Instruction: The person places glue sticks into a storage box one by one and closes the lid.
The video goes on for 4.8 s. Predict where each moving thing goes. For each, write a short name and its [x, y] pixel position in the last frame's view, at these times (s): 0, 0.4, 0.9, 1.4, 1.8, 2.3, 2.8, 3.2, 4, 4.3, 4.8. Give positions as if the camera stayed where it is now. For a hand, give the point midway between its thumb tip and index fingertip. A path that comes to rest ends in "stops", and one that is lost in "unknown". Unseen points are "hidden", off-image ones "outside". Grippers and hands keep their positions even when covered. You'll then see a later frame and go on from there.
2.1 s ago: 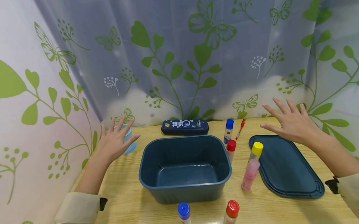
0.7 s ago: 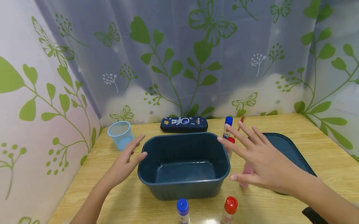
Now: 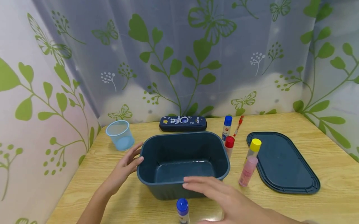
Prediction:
blue-capped glue stick: [183, 213] [183, 213] [183, 213] [184, 212] [188, 202] [198, 170] [205, 140] [204, 141] [200, 153] [201, 155] [200, 157]
right hand: [190, 198] [179, 197] [179, 202] [181, 199] [187, 183] [202, 147] [206, 120] [204, 125] [198, 140] [197, 142] [197, 144]

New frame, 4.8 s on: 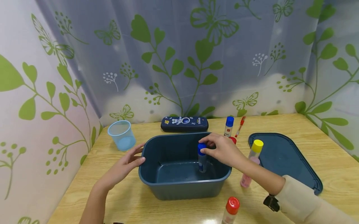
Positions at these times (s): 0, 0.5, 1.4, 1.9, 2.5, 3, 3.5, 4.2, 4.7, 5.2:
red-capped glue stick: [231, 212] [231, 212] [231, 212] [231, 212] [228, 212] [228, 206] [221, 186] [192, 149] [172, 152] [164, 156]
right hand: [199, 145] [199, 146] [224, 155] [235, 192] [229, 194] [229, 189] [226, 164] [196, 128] [171, 134] [161, 142]

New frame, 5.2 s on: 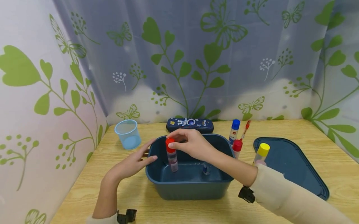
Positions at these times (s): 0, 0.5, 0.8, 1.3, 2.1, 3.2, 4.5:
red-capped glue stick: [172, 155] [170, 160] [170, 162] stops
right hand: [169, 141] [167, 146] [167, 149] [168, 151] [169, 147] [252, 148] [256, 155]

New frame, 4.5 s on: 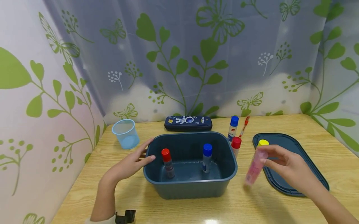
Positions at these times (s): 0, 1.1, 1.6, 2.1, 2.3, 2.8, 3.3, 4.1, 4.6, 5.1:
pink glue stick: [256, 166] [237, 136] [206, 141] [184, 151] [178, 156] [169, 165] [166, 169] [166, 173] stops
right hand: [255, 152] [239, 118] [207, 122] [182, 134] [175, 139] [165, 152] [163, 158] [165, 168] stops

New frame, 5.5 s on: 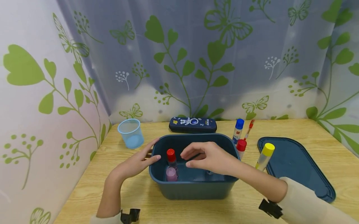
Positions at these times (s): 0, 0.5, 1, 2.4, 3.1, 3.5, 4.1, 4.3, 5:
yellow-capped glue stick: [264, 158] [264, 158] [265, 158] [268, 145] [252, 130] [235, 134] [212, 142] [207, 145] [195, 159]
right hand: [185, 157] [235, 135] [263, 140] [267, 130] [253, 113] [234, 116] [210, 124] [205, 127] [190, 145]

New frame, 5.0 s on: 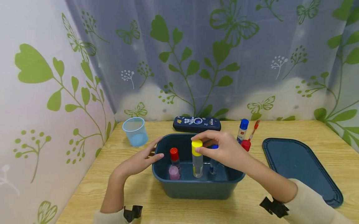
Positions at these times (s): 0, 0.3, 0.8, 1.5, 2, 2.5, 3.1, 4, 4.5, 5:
yellow-capped glue stick: [197, 159] [195, 164] [194, 170] stops
dark-red-capped glue stick: [245, 147] [245, 147] [245, 147] [245, 147] [245, 147] [245, 147] [244, 151] [248, 146] [253, 134] [248, 124]
right hand: [193, 144] [191, 153] [191, 163] [191, 165] [201, 152] [240, 131] [242, 140] [247, 133] [253, 119] [247, 108]

